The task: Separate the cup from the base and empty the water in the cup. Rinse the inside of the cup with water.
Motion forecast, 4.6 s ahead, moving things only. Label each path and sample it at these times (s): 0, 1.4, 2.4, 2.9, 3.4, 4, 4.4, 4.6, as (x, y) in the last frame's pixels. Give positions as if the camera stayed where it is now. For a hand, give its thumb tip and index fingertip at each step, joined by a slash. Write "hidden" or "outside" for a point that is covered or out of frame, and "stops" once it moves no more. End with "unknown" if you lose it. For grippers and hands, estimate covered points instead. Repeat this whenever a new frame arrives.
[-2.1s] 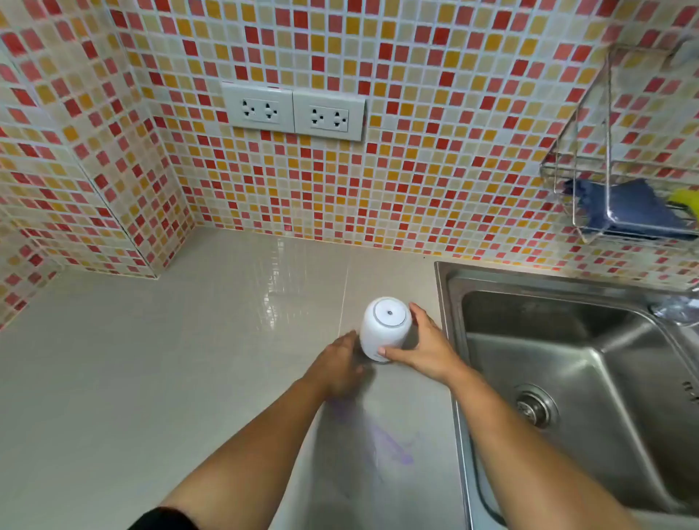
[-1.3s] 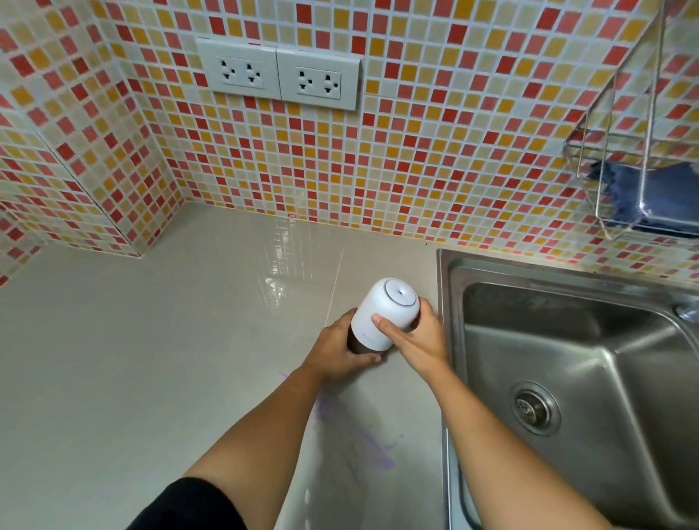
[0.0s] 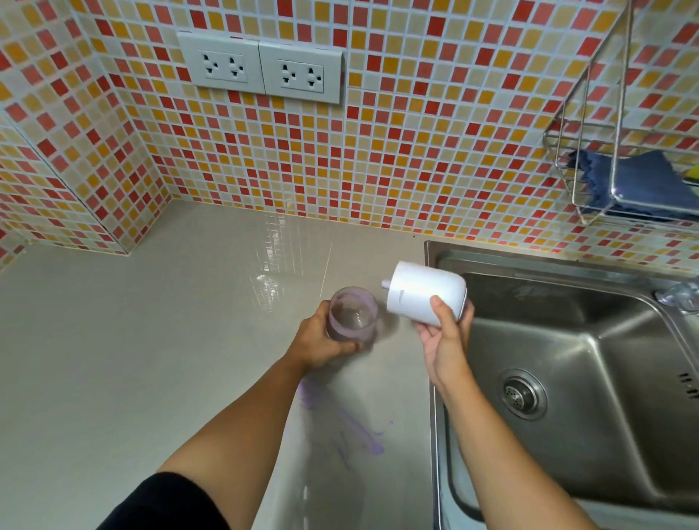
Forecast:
white cylindrical base: (426, 294) (376, 331) stops
clear plastic cup: (353, 316) (437, 248) (612, 371) (590, 347) (630, 339) (659, 330) (678, 335) (677, 333)
small pale stirrer stick: (386, 284) hidden (388, 323) stops
left hand: (360, 345)/(343, 304) (466, 300)/(430, 241) (611, 398)/(599, 353) (554, 357)/(590, 329) (652, 373)/(617, 332) (687, 360)/(647, 320) outside/(671, 321) outside/(668, 322)
right hand: (426, 306)/(445, 290) (427, 386)/(475, 349) outside (698, 432)/outside outside (676, 381)/(689, 347) (674, 391)/(692, 355) (676, 389)/(696, 354)

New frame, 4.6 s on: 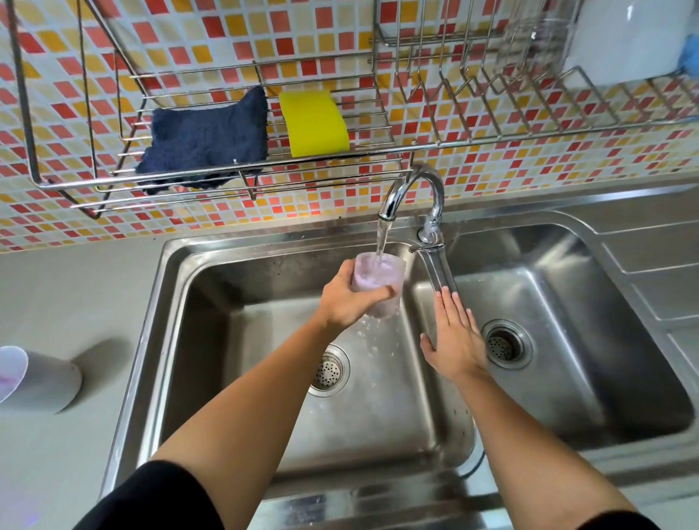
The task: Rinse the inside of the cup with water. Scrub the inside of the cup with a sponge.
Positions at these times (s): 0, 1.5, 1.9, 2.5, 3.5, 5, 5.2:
clear plastic cup: (378, 284) (370, 299) (373, 293) (360, 328) (329, 305) (311, 349) (311, 366)
yellow sponge with green scouring side: (313, 123) (313, 123) (313, 123) (313, 123) (313, 123) (327, 364) (327, 376)
chrome faucet handle: (428, 248) (427, 248) (435, 236) (440, 245) stops
left hand: (394, 295)/(376, 273) (376, 323)/(363, 285) (378, 319)/(367, 278) (350, 351)/(349, 299) (344, 334)/(313, 287) (327, 396)/(307, 325) (314, 424)/(307, 319)
right hand: (426, 333)/(442, 291) (438, 268)/(434, 239) (445, 239)/(439, 230) (437, 313)/(445, 284) (436, 237)/(429, 236) (367, 390)/(328, 372) (361, 379)/(351, 395)

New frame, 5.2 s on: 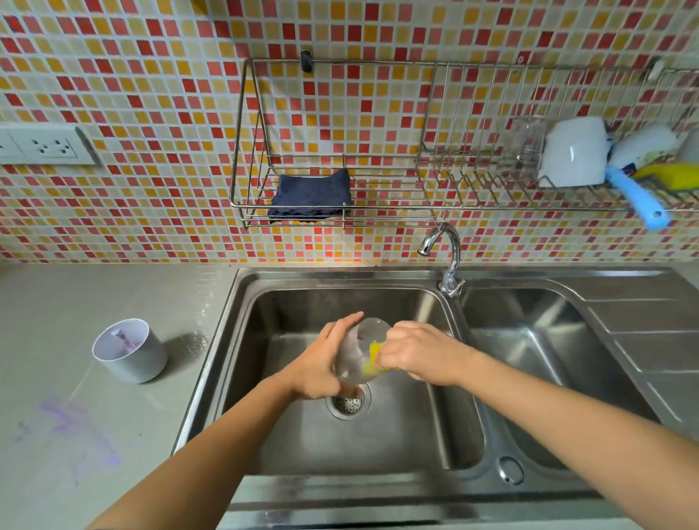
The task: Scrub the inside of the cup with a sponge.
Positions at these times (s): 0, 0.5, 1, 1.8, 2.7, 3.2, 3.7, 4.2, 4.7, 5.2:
clear plastic cup: (363, 350) (357, 341) (357, 355) (356, 351) (360, 354) (366, 340) (369, 339) (366, 352) (372, 343) (351, 331)
yellow sponge with green scouring side: (375, 356) (376, 357) (379, 359) (373, 349) (376, 349) (372, 347) (380, 361) (383, 348) (387, 344) (405, 298)
left hand: (362, 393)/(362, 316) (353, 369)/(346, 308) (353, 387)/(357, 316) (364, 382)/(354, 315) (361, 381)/(366, 317) (372, 374)/(356, 316) (377, 366)/(352, 316) (373, 380)/(371, 315) (378, 374)/(369, 310) (358, 357)/(334, 309)
right hand: (400, 361)/(392, 371) (390, 368)/(366, 365) (388, 359)/(391, 370) (380, 355)/(381, 364) (387, 352)/(394, 366) (395, 370)/(391, 376) (384, 380)/(362, 360) (390, 354)/(390, 366) (398, 352)/(396, 361) (398, 305)/(396, 273)

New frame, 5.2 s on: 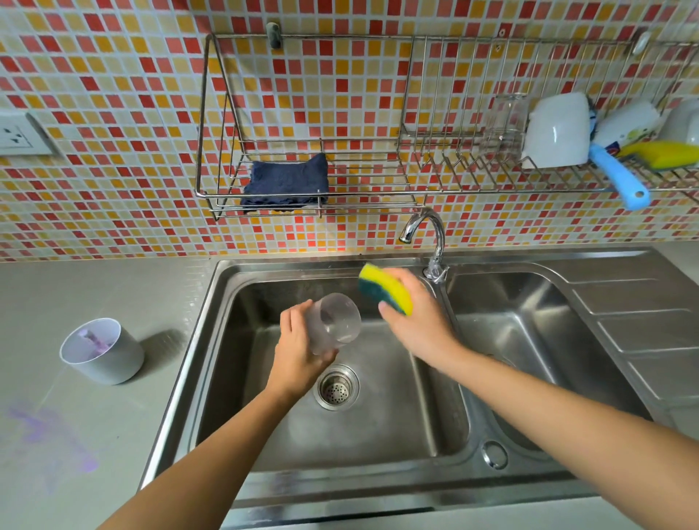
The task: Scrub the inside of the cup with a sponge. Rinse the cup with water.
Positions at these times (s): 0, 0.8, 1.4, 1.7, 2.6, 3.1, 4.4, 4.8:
clear plastic cup: (332, 323) (317, 298) (370, 300) (367, 293) (391, 286) (396, 298) (390, 299) (387, 296)
yellow sponge with green scouring side: (386, 288) (346, 181) (350, 176) stops
left hand: (340, 350)/(314, 302) (336, 331)/(301, 279) (387, 332)/(356, 288) (383, 326)/(353, 283) (413, 302)/(387, 289) (412, 305)/(388, 290) (401, 324)/(381, 294) (396, 322)/(379, 291)
right hand: (378, 296)/(375, 262) (331, 161)/(357, 139) (470, 260)/(481, 243) (442, 268)/(449, 272) (440, 327)/(451, 308) (441, 326)/(452, 306) (441, 325)/(451, 307) (425, 285)/(424, 272)

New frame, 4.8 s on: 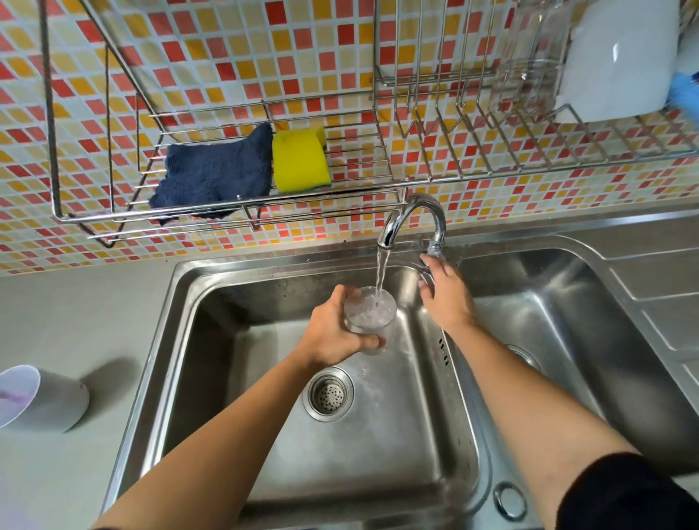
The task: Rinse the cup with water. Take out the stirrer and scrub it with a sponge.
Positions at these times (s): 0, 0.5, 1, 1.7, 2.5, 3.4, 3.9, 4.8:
clear plastic cup: (369, 314) (370, 321) (359, 350) (360, 347) (32, 319) outside outside outside
small pale stirrer stick: (11, 398) (11, 398) (11, 398) (11, 398) (11, 398) (11, 398) (13, 404) outside
chrome faucet handle: (430, 269) (442, 263) stops
left hand: (383, 345)/(361, 301) (384, 350)/(362, 308) (360, 375)/(350, 315) (347, 350)/(372, 311) (48, 328)/outside outside outside/(9, 379) outside
right hand: (423, 280)/(422, 263) (440, 262)/(459, 250) (442, 336)/(440, 303) (430, 334)/(437, 301) (174, 400)/(185, 369) (76, 437)/(123, 387) outside/(31, 363) outside/(29, 360)

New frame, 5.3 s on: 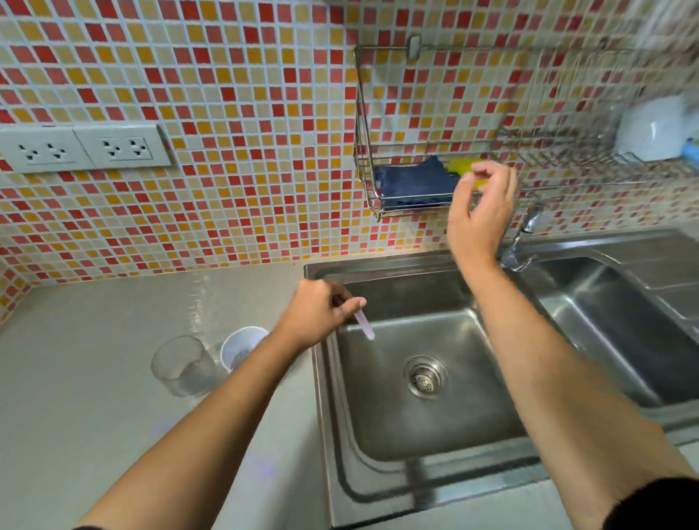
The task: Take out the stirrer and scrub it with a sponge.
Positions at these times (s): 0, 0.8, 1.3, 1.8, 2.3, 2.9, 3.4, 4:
small pale stirrer stick: (362, 320) (435, 291) (482, 323) (490, 320) (502, 321) (499, 328) (499, 326) (494, 324)
yellow sponge with green scouring side: (464, 169) (529, 151) (503, 308) (510, 301) (520, 305) (508, 311) (513, 309) (502, 314)
left hand: (362, 299)/(353, 307) (415, 283)/(425, 295) (483, 325)/(500, 326) (489, 325)/(500, 325) (502, 325)/(497, 325) (501, 334)/(495, 328) (499, 334)/(493, 326) (496, 319)/(491, 319)
right hand: (473, 174)/(474, 170) (539, 166)/(539, 123) (511, 321)/(506, 286) (513, 320)/(511, 285) (516, 327)/(515, 293) (515, 327)/(515, 296) (513, 327)/(514, 296) (508, 330)/(508, 298)

